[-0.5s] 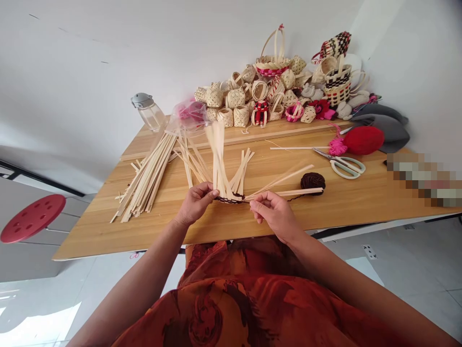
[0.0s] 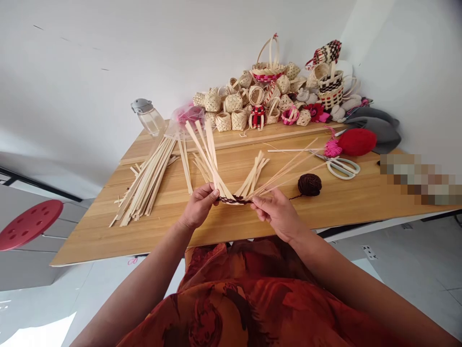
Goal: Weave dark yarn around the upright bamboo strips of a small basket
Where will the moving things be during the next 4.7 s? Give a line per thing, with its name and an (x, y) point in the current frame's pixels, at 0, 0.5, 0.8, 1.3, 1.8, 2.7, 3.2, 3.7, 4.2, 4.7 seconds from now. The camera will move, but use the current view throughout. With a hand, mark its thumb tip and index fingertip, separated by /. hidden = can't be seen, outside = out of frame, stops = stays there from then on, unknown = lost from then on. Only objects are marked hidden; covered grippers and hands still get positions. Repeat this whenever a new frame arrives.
left hand: (220, 191)/(220, 197) (210, 183)/(213, 176) (225, 188)/(235, 181) (231, 190)/(233, 199) (228, 189)/(232, 198) (234, 216)/(237, 217) (239, 215)/(241, 216) (233, 207)/(239, 207) (236, 204)/(241, 206) (234, 204)/(237, 206)
right hand: (252, 197)/(256, 195) (252, 188)/(255, 193) (248, 192)/(251, 196) (251, 192)/(255, 185) (255, 192)/(256, 187) (242, 215)/(236, 216) (247, 211)/(240, 209) (251, 208)/(244, 209) (246, 206)/(244, 209) (243, 205)/(245, 209)

